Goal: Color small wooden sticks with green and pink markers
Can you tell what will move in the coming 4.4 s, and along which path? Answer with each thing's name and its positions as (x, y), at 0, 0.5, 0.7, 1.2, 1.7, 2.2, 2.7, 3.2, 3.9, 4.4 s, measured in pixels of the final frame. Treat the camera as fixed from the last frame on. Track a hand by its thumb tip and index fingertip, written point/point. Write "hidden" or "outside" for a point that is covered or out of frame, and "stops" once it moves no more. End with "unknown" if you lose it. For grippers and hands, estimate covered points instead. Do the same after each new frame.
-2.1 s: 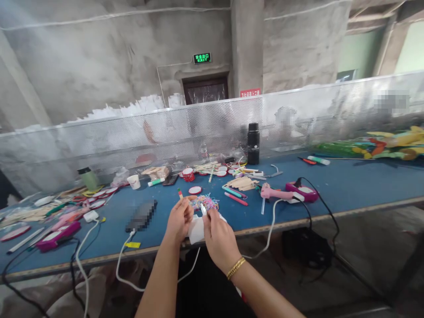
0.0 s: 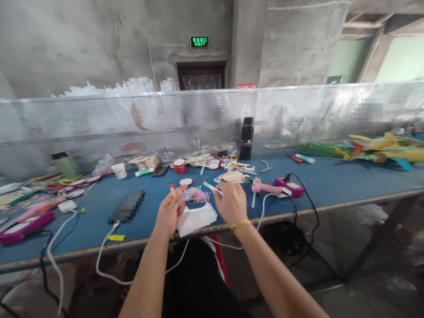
white marker with green tip: (213, 188) (217, 195) (224, 202) (224, 202) (224, 202) (224, 202) (224, 202) (224, 202) hidden hidden
pink marker: hidden hidden hidden hidden (204, 190) (192, 205) (197, 219) (191, 197) (220, 197) (222, 198)
left hand: (182, 190)/(186, 188) (186, 193)/(188, 190) (186, 193)/(189, 190) (185, 194)/(189, 191) (183, 192)/(186, 191) (185, 193)/(184, 197) (179, 190)/(179, 196) stops
right hand: (214, 189)/(215, 192) (221, 193)/(222, 193) (235, 180)/(234, 180) (232, 188)/(228, 188) (219, 197)/(214, 195) (196, 210)/(199, 216) (196, 226)/(201, 236) (183, 200)/(190, 206) (222, 203)/(225, 203) (234, 205)/(234, 206)

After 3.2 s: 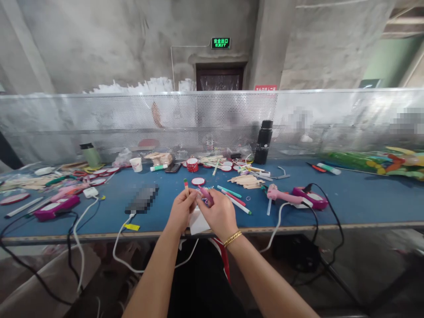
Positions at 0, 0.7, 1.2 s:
pink marker: (205, 195) (234, 199) (235, 201)
right hand: (198, 198)/(204, 204) (235, 206)/(239, 206) (248, 209)/(248, 210)

